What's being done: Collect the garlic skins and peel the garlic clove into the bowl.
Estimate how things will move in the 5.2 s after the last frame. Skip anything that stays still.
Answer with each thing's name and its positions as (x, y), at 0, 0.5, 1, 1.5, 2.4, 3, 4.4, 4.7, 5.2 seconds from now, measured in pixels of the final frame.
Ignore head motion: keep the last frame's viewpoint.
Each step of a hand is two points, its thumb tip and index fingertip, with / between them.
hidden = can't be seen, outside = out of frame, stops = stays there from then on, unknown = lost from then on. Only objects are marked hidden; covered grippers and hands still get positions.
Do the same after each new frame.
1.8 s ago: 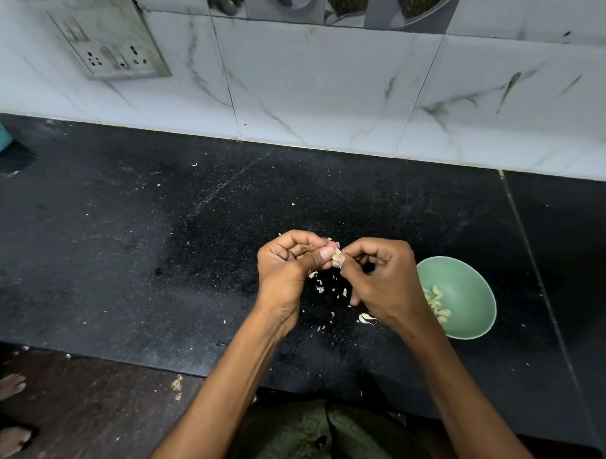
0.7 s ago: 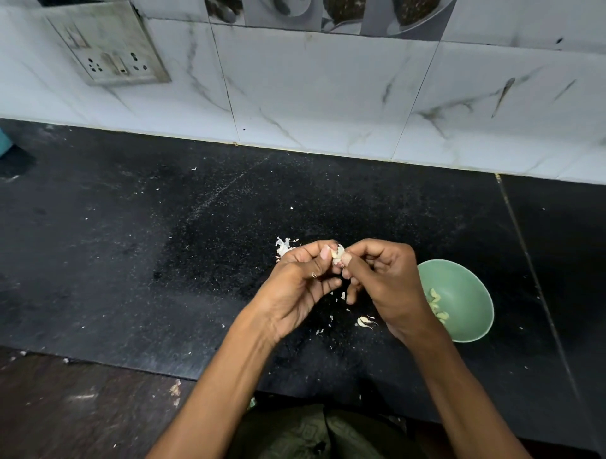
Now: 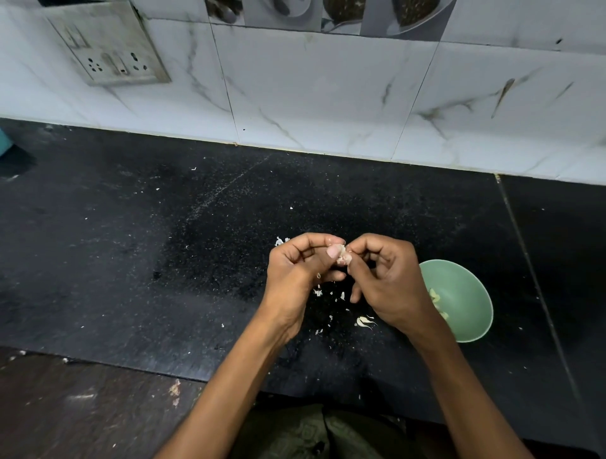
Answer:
small garlic clove: (342, 253) (306, 257) (289, 292) (292, 296) (330, 297) hidden hidden hidden hidden
papery garlic skin: (345, 257) (337, 257) (317, 264) hidden hidden hidden hidden hidden hidden
left hand: (336, 247)/(341, 244) (300, 253)/(311, 253) (281, 292)/(292, 288) (285, 295)/(295, 292) (325, 299)/(326, 290) (347, 312)/(354, 308) (340, 232)/(351, 212) (304, 225)/(333, 229) (323, 252)/(340, 251)
right hand: (344, 253)/(340, 262) (347, 249)/(340, 268) (306, 267)/(329, 266) (326, 270)/(322, 272) (337, 300)/(335, 292) (430, 294)/(429, 278) (333, 231)/(313, 232) (326, 229)/(316, 206) (367, 324)/(365, 304)

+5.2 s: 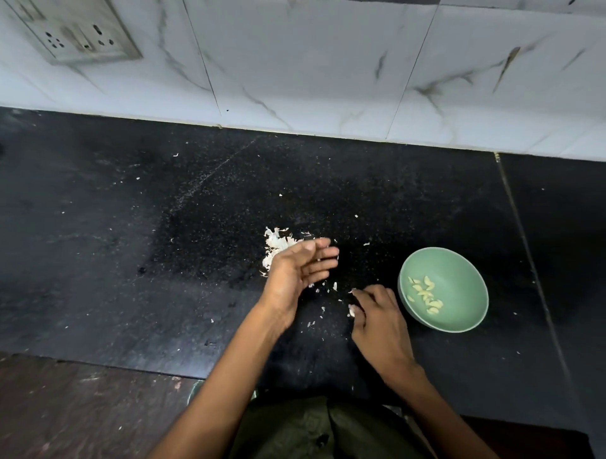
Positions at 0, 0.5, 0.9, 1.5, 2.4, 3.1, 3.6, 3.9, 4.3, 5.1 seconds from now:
small garlic clove: (352, 309) (357, 306) (359, 308) (329, 299) (332, 275) (324, 257) (317, 240) (316, 239) (310, 239) (309, 244)
left hand: (313, 245)/(330, 243) (323, 293)/(335, 293) (332, 299)/(340, 297) (329, 298)/(334, 296) (329, 276)/(343, 278) (326, 269)/(333, 257) (320, 246)/(321, 242) (311, 243)/(316, 239) (309, 243)/(311, 237) (305, 250)/(313, 245)
right hand: (360, 315)/(358, 294) (364, 314)/(358, 300) (363, 310)/(360, 293) (336, 304)/(330, 291) (343, 272)/(340, 266) (332, 252)/(332, 252) (338, 242)/(337, 243) (327, 244)/(318, 242) (311, 241)/(307, 242) (314, 247)/(309, 251)

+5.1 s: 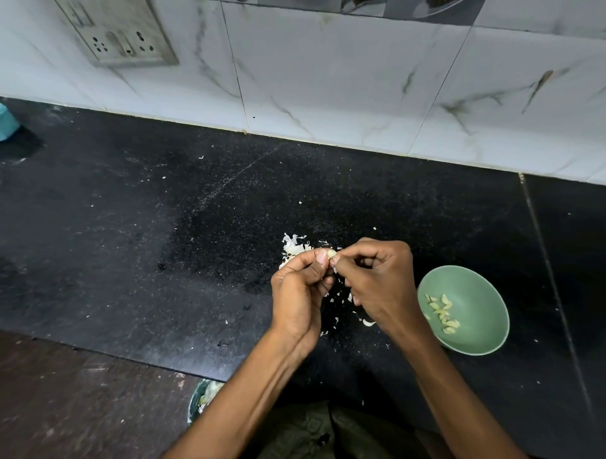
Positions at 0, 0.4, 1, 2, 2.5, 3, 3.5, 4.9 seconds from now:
small garlic clove: (331, 254) (331, 252) (328, 260) (330, 263) (327, 266) (332, 267) (329, 270) (332, 265)
right hand: (336, 257)/(331, 260) (336, 253)/(332, 263) (329, 258)/(330, 257) (334, 262)/(335, 262) (335, 271)/(329, 270) (334, 266)/(335, 256) (335, 271)/(339, 257) (347, 272)/(333, 263)

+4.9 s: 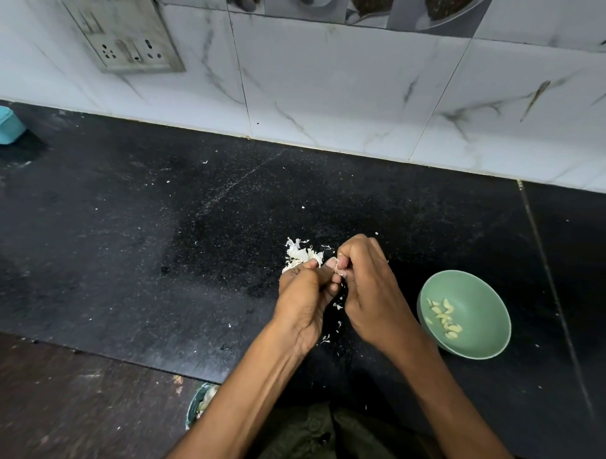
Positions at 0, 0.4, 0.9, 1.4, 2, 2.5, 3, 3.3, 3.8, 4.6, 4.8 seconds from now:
left hand: (338, 271)/(333, 257) (328, 257)/(318, 251) (333, 264)/(314, 252) (335, 268)/(320, 259) (325, 263)/(307, 261) (331, 262)/(319, 258) (330, 268)/(316, 258) (330, 269)/(314, 263) (331, 269)/(313, 267) (332, 270)/(320, 263) (327, 266)/(314, 263)
right hand: (352, 275)/(339, 266) (349, 267)/(337, 263) (340, 264)/(340, 258) (343, 272)/(347, 270) (335, 276)/(330, 264) (336, 269)/(337, 268) (333, 276)/(328, 267) (333, 281)/(329, 276) (332, 280)/(330, 282) (341, 269)/(338, 269) (337, 270)/(335, 270)

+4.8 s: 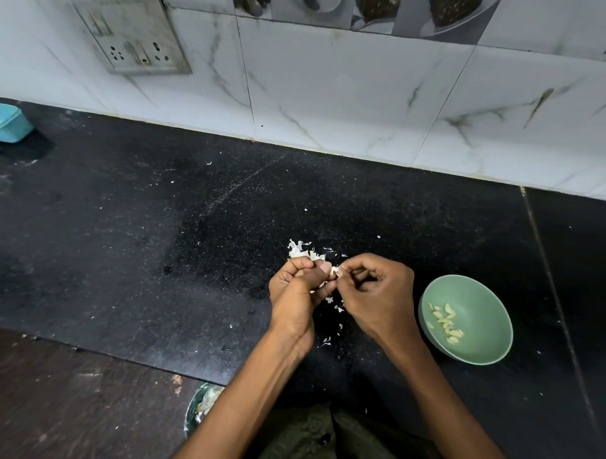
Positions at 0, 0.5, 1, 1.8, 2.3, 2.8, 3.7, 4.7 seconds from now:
small garlic clove: (335, 271) (332, 269) (340, 272) hidden hidden (424, 304) hidden hidden
small curved garlic clove: (371, 330) (371, 330) (371, 330) (371, 330) hidden hidden (370, 335) (358, 315)
left hand: (330, 269)/(316, 265) (335, 271)/(322, 263) (336, 274)/(341, 269) (297, 283)/(295, 300) (321, 306)/(324, 307) (410, 307)/(432, 301) (337, 326)/(346, 320) (356, 327)/(357, 315)
right hand: (339, 273)/(338, 273) (334, 261)/(335, 270) (346, 262)/(345, 274) (331, 268)/(333, 282) (335, 292)/(326, 260) (373, 334)/(378, 315) (373, 343)/(371, 337) (348, 323)/(356, 312)

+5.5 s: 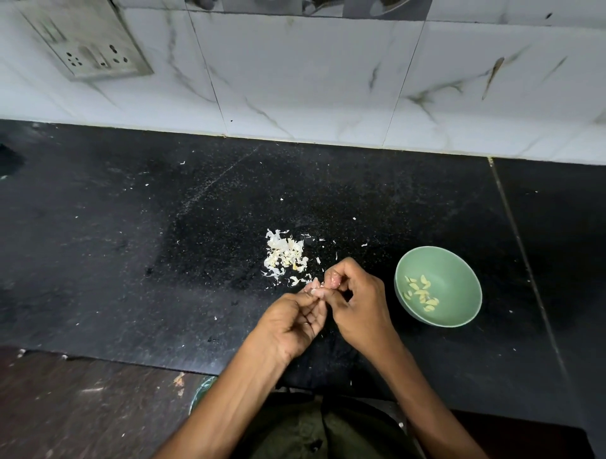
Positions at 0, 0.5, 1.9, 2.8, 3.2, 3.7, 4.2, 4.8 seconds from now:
small curved garlic clove: (317, 291) (305, 284) (298, 295) (306, 287) (315, 274) (316, 273) (314, 276) (311, 269)
left hand: (321, 299)/(321, 287) (306, 286)/(293, 280) (300, 296)/(292, 285) (306, 282)/(303, 277) (312, 273)/(303, 261) (316, 277)/(310, 264) (313, 269)/(314, 275) (304, 263)/(312, 270)
right hand: (322, 288)/(334, 285) (308, 281)/(311, 276) (306, 296)/(302, 294) (315, 286)/(309, 286) (318, 272)/(321, 273) (311, 283)/(324, 279) (318, 283)/(323, 281) (319, 274)/(317, 273)

